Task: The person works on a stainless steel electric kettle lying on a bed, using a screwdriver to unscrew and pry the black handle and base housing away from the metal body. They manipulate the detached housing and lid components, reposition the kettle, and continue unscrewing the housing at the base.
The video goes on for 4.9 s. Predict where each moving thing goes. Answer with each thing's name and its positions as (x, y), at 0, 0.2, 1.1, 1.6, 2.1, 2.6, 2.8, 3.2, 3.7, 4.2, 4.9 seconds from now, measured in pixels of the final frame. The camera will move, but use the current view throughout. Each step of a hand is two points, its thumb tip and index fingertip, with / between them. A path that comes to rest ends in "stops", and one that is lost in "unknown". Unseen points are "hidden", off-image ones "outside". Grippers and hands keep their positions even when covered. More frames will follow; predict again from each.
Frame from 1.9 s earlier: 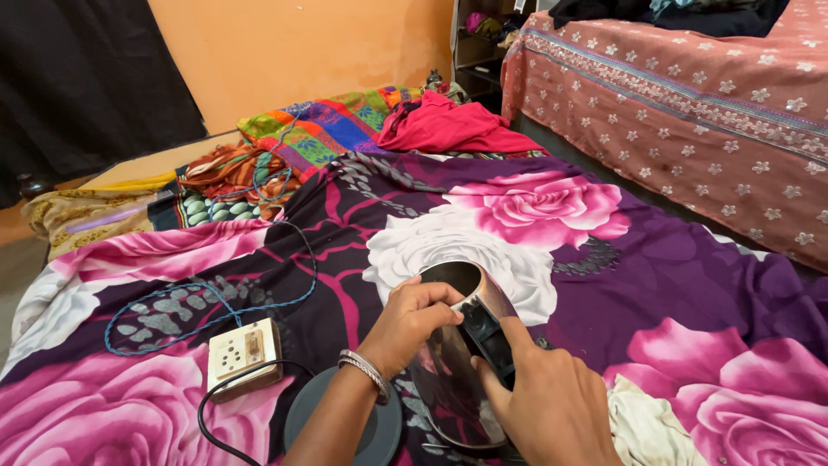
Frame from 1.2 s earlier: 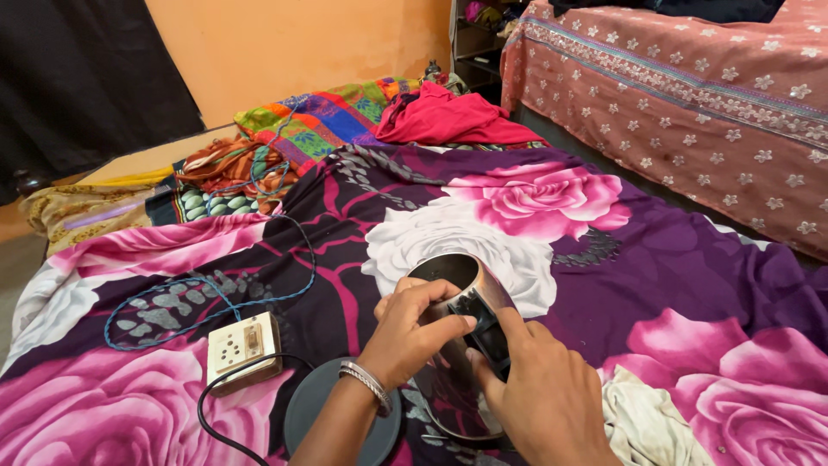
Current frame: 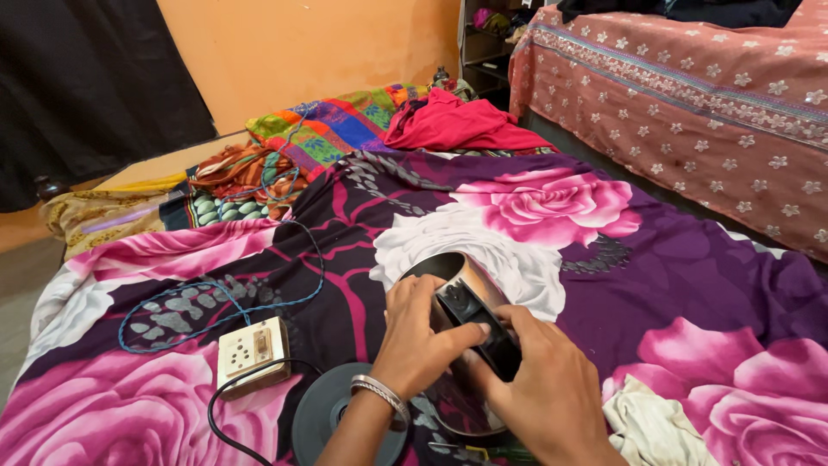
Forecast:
steel electric kettle with black handle: (463, 349) (470, 349) (476, 363) (476, 360) (475, 358) (476, 359) (476, 359) (475, 362) (474, 359) (473, 358) (474, 351)
left hand: (481, 334)/(444, 286) (469, 325)/(440, 287) (492, 356)/(486, 287) (495, 346)/(488, 286) (491, 340)/(483, 287) (492, 339)/(483, 287) (491, 339)/(484, 287) (491, 344)/(487, 289) (495, 333)/(487, 289) (490, 332)/(485, 292) (490, 318)/(483, 281)
right hand: (463, 356)/(496, 310) (481, 392)/(505, 300) (511, 402)/(488, 285) (514, 388)/(491, 279) (507, 349)/(505, 310) (511, 348)/(511, 308) (509, 350)/(509, 307) (509, 353)/(510, 311) (511, 347)/(510, 306) (509, 349)/(507, 308) (523, 326)/(513, 313)

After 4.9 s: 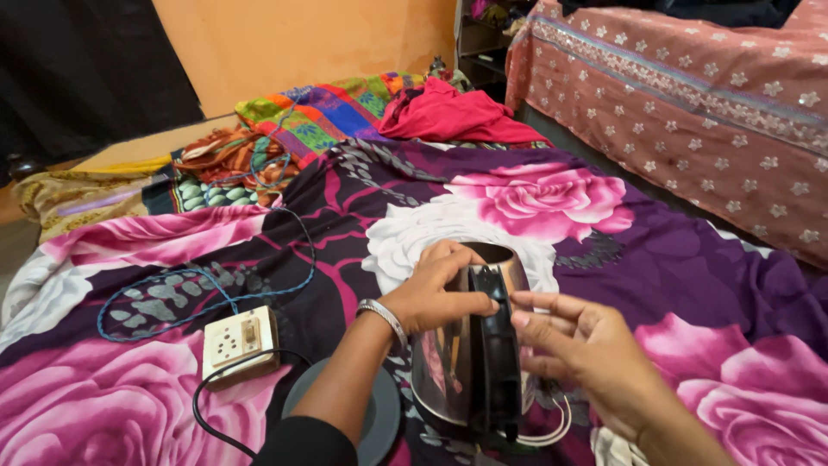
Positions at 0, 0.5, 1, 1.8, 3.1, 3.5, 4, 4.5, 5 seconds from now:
left hand: (488, 310)/(481, 273) (492, 318)/(485, 276) (496, 320)/(487, 276) (510, 319)/(496, 278) stops
right hand: (523, 318)/(511, 305) (635, 411)/(628, 409) outside/(716, 459) (627, 317)/(618, 310) (509, 280)/(511, 278) (509, 284)/(512, 274) (505, 273)/(503, 272) (525, 286)/(511, 282) (513, 284)/(508, 282)

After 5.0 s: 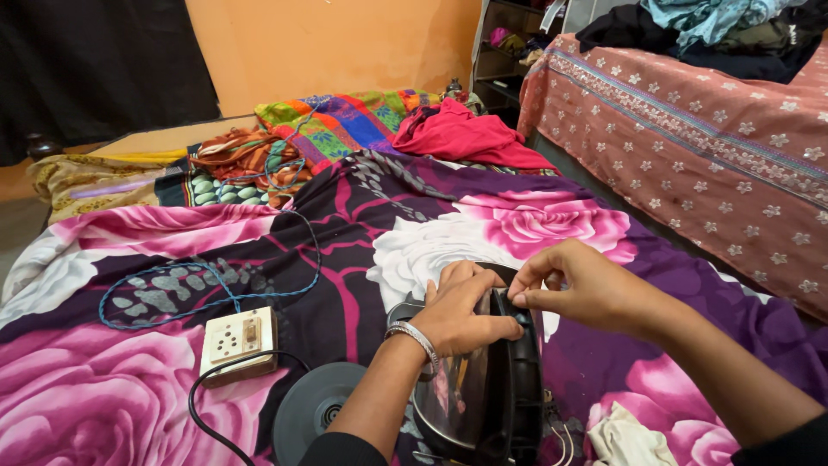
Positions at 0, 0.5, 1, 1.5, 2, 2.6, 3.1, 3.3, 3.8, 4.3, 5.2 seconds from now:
steel electric kettle with black handle: (477, 369) (478, 368) (478, 371) (477, 370) (476, 367) (477, 367) (474, 361) (472, 354) stops
green and yellow screwdriver: outside outside outside outside outside outside outside outside outside (559, 383) (552, 281)
small metal screw: hidden hidden hidden (503, 297) (499, 289) (497, 291) (489, 280) (489, 280) (489, 280) (489, 280) (496, 289)
left hand: (515, 338)/(503, 294) (515, 338)/(504, 295) (514, 338)/(503, 295) (512, 337)/(502, 300) (508, 333)/(496, 295) (506, 334)/(494, 292) (499, 322)/(487, 284) (493, 313)/(482, 275) (492, 307)/(479, 272) (491, 311)/(481, 282) (499, 316)/(486, 286)
right hand: (520, 305)/(515, 303) (514, 305)/(518, 310) (513, 301)/(514, 302) (509, 300)/(515, 295) (508, 296)/(512, 300) (507, 296)/(513, 295) (536, 304)/(542, 316) outside outside (602, 394)/(611, 369) (574, 308)/(587, 291)

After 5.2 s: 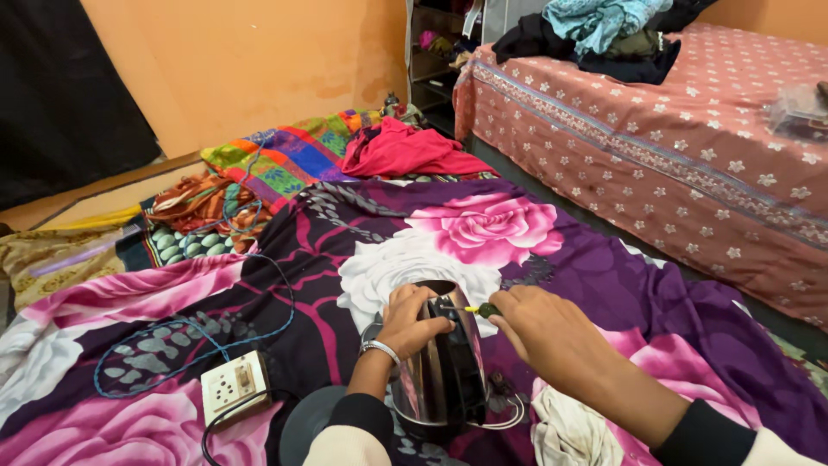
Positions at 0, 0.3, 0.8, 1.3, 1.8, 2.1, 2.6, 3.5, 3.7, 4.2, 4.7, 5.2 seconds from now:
steel electric kettle with black handle: (437, 360) (437, 359) (439, 360) (445, 358) (454, 360) (457, 364) stops
green and yellow screwdriver: (476, 309) (475, 309) (476, 310) (473, 316) (476, 312) (484, 327) (476, 321) (492, 329) (495, 326) (494, 329) (489, 329) (497, 334)
small metal screw: (445, 307) (444, 306) (444, 307) (452, 308) (455, 306) (455, 311) (456, 314) (465, 313) (468, 315) (464, 310) stops
left hand: (451, 328)/(439, 303) (450, 329)/(440, 304) (450, 331)/(439, 305) (458, 329)/(445, 309) (468, 329)/(450, 306) (468, 331)/(454, 303) (467, 337)/(456, 304) (474, 335)/(460, 308) (475, 337)/(460, 310) (477, 335)/(465, 305) (471, 332)/(453, 303) (475, 335)/(457, 310)
right hand: (494, 327)/(502, 312) (491, 326)/(502, 315) (492, 326)/(504, 316) (508, 337)/(505, 323) (515, 339)/(503, 322) (498, 324)/(511, 344) (504, 345)/(504, 328) (503, 324)/(523, 362) (493, 341)/(525, 308) (501, 331)/(527, 333) (488, 346)/(513, 340) (501, 317)/(505, 340)

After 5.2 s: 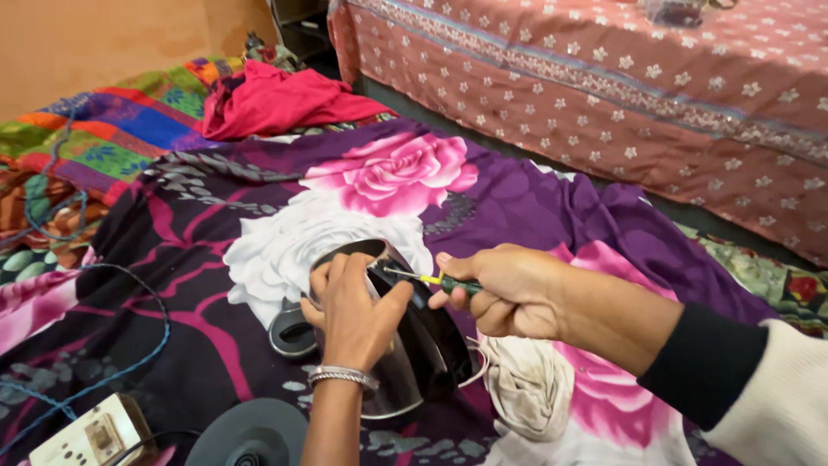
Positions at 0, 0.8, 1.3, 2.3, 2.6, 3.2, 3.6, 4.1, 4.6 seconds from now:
green and yellow screwdriver: (436, 281) (446, 282) (434, 278) (433, 277) (440, 276) (444, 272) (440, 277) (459, 282) (457, 281)
small metal screw: (387, 269) (389, 271) (391, 273) (397, 267) (402, 268) (404, 270) (398, 270) (415, 278) (410, 274)
left hand: (409, 290)/(382, 266) (414, 293)/(382, 267) (418, 298)/(385, 267) (423, 289)/(395, 259) (427, 287)/(399, 261) (429, 289)/(398, 261) (423, 290)/(396, 262) (436, 297)/(405, 274) (432, 294)/(401, 270)
right hand: (436, 260)/(446, 286) (446, 256)/(470, 295) (448, 305)/(459, 286) (467, 295)/(471, 284) (446, 293)/(465, 288) (456, 267)/(479, 291) (446, 296)/(468, 282) (457, 290)/(480, 290) (457, 269)/(472, 303)

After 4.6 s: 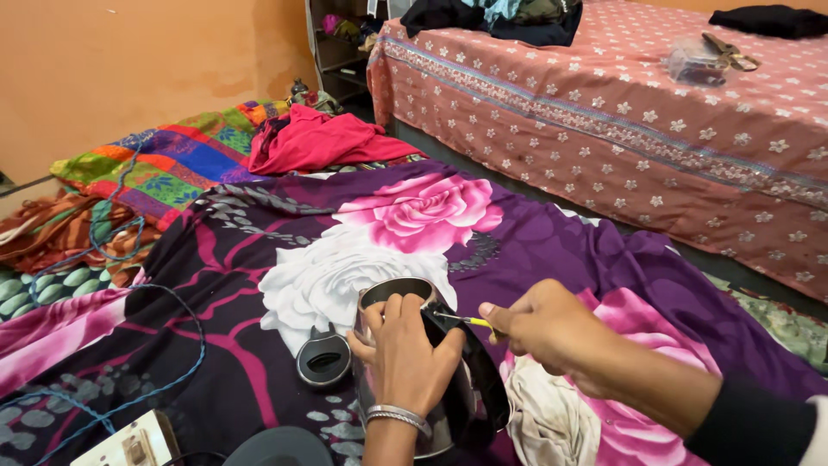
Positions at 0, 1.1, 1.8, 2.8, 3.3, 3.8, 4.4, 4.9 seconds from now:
steel electric kettle with black handle: (424, 370) (424, 371) (425, 372) (424, 365) (422, 366) (405, 369) (382, 372) (391, 374)
green and yellow screwdriver: (481, 322) (483, 328) (472, 323) (455, 314) (465, 314) (494, 281) (479, 366) (497, 325)
left hand: (456, 334)/(427, 308) (467, 338)/(436, 305) (467, 343)/(436, 309) (462, 329)/(435, 297) (464, 328)/(435, 299) (411, 318)/(384, 309) (340, 329)/(330, 364) (319, 361)/(295, 337)
right hand: (482, 310)/(496, 345) (477, 337)/(488, 337) (478, 327)/(495, 336) (478, 336)/(482, 323) (472, 316)/(492, 324) (489, 290)/(513, 292) (477, 345)/(466, 358) (469, 361)/(477, 335)

